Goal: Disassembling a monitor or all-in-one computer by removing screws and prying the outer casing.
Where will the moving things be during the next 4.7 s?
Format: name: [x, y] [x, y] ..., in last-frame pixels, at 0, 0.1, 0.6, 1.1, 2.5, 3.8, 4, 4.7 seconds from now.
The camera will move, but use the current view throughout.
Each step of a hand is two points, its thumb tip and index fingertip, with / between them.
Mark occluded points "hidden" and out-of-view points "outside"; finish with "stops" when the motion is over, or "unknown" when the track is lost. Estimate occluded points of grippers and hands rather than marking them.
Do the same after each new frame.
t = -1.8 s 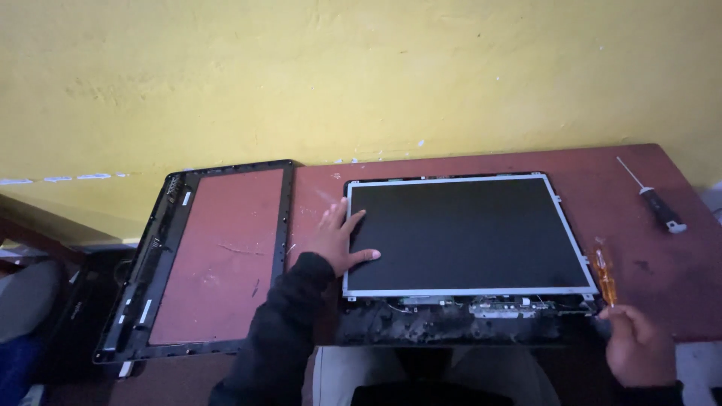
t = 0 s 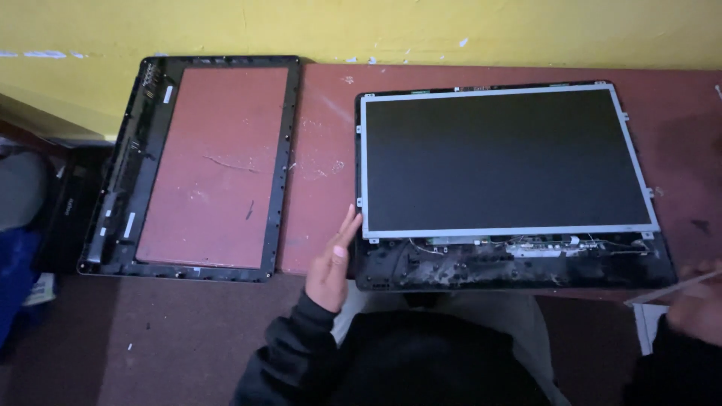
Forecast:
orange-handled screwdriver: hidden [661, 267] [445, 198] [443, 194] [373, 200] [376, 183] [376, 186] [385, 186]
left hand: [334, 246]/[357, 216] [324, 240]/[353, 213] [331, 234]/[357, 215] [341, 236]/[357, 213] [381, 236]/[383, 231] [381, 232]/[377, 222] [387, 234]/[373, 214] [394, 240]/[380, 215]

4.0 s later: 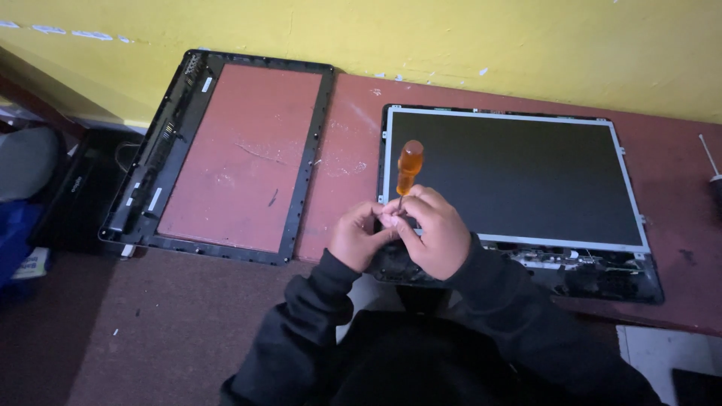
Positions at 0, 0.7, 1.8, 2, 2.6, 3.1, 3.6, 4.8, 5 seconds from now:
orange-handled screwdriver: [405, 183] [414, 183] [409, 188] [413, 188] [404, 190] [411, 195] [426, 194] [479, 192] [448, 169]
left hand: [404, 233]/[392, 213] [412, 238]/[401, 213] [308, 212]/[295, 191] [303, 211]/[290, 188] [364, 229]/[358, 219] [393, 233]/[390, 226] [394, 243]/[389, 227] [295, 196]/[295, 188] [331, 225]/[332, 214]
right hand: [390, 216]/[397, 218] [394, 213]/[394, 216] [393, 219]/[388, 216] [394, 220]/[389, 217] [394, 219]/[388, 209] [395, 220]/[393, 219] [403, 218]/[396, 214] [425, 198]/[422, 199] [411, 184]/[408, 186]

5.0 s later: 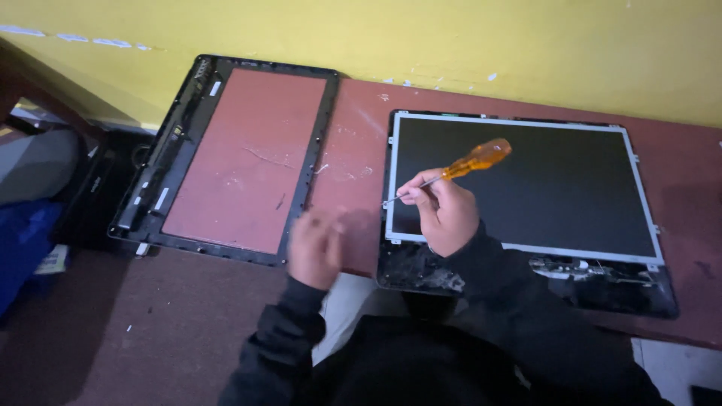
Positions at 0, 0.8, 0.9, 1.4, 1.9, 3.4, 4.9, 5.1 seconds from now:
orange-handled screwdriver: [453, 171] [515, 139] [552, 97] [481, 50] [477, 47] [435, 29] [448, 27] [439, 29]
left hand: [336, 226]/[338, 215] [372, 205]/[372, 198] [377, 174]/[375, 165] [415, 83]/[415, 89] [415, 84]/[416, 89] [428, 109]/[427, 101] [429, 94]/[425, 86] [434, 102]/[422, 88]
right hand: [416, 185]/[412, 188] [469, 140]/[461, 140] [499, 110]/[491, 109] [450, 71]/[445, 75] [448, 68]/[443, 72] [424, 39]/[448, 7] [420, 63]/[413, 47] [417, 64]/[409, 47]

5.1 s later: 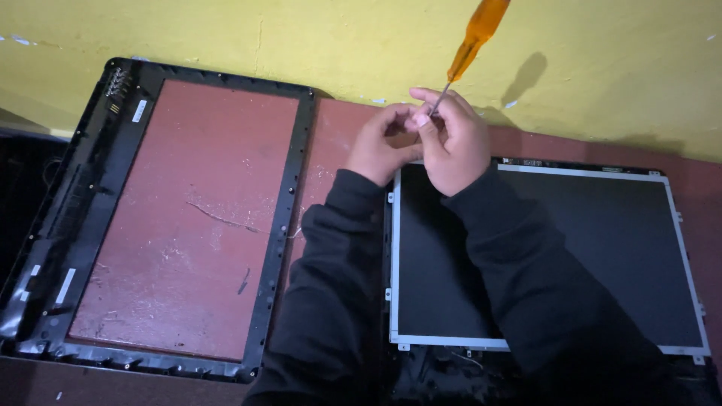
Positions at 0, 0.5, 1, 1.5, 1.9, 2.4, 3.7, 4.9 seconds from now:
orange-handled screwdriver: [457, 68] [456, 65] [479, 58] [552, 72] [509, 107] [509, 111] [493, 109] [492, 105]
left hand: [438, 149]/[423, 128] [435, 147]/[424, 121] [418, 130]/[413, 136] [369, 149]/[361, 126] [272, 248]/[274, 241] [277, 288]/[279, 281] [280, 285]/[288, 278] [325, 179]/[323, 170]
right hand: [423, 111]/[414, 89] [424, 112]/[413, 90] [437, 104]/[427, 89] [469, 99]/[461, 91] [454, 141]/[450, 133] [458, 157]/[451, 151] [447, 158]/[441, 154] [445, 158]/[441, 151]

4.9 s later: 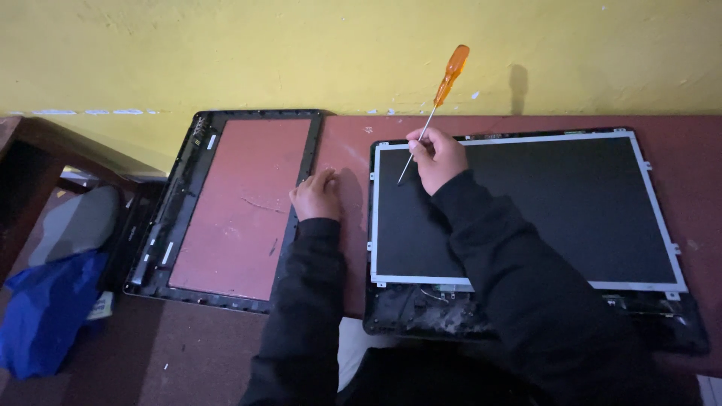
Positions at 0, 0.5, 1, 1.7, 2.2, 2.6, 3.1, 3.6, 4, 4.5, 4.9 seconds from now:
orange-handled screwdriver: [441, 97] [438, 102] [450, 94] outside outside outside outside outside outside [719, 31] outside
left hand: [336, 176]/[334, 169] [339, 143]/[336, 142] [332, 145]/[327, 129] [525, 166]/[540, 150] [617, 101]/[630, 96] [619, 111]/[630, 108] [639, 103]/[648, 97] [635, 126]/[648, 122] [647, 124]/[653, 119] [651, 126]/[640, 123] [658, 123]/[652, 118]
right hand: [413, 143]/[410, 138] [411, 143]/[409, 138] [419, 139]/[416, 135] [693, 106]/[714, 99] [695, 100]/[711, 93] [686, 91]/[699, 88] [680, 89]/[689, 87] [666, 96]/[685, 79] outside [715, 40]/[719, 22] [674, 73]/[673, 61]

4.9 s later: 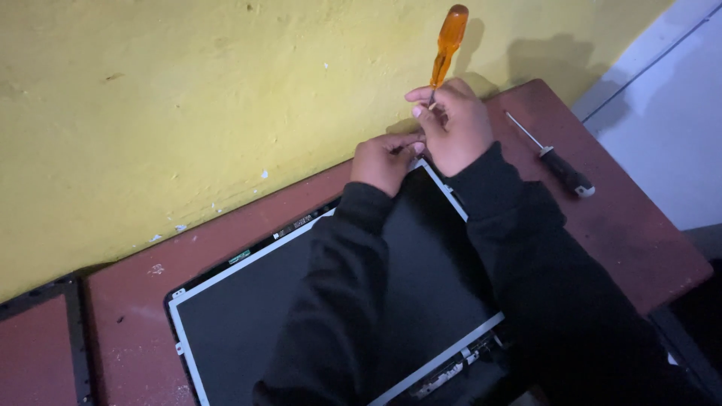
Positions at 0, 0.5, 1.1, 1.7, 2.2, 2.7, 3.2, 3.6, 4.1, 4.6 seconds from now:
orange-handled screwdriver: [438, 77] [431, 72] [427, 73] [427, 73] [430, 71] [426, 70] [434, 68] [447, 78] [431, 140] [430, 139]
left hand: [430, 146]/[423, 141] [429, 152]/[414, 131] [419, 150]/[409, 141] [418, 149]/[413, 142] [421, 148]/[422, 139] [420, 152]/[408, 140] [414, 163]/[411, 148] [389, 146]/[386, 139] [116, 336]/[119, 329] [114, 336]/[119, 322]
right hand: [415, 108]/[408, 99] [419, 107]/[413, 96] [418, 112]/[412, 99] [420, 111]/[411, 100] [420, 110]/[415, 102] [416, 111]/[413, 105] [423, 105]/[418, 100] [412, 109]/[413, 103] [402, 122]/[393, 121] [406, 124]/[392, 125]

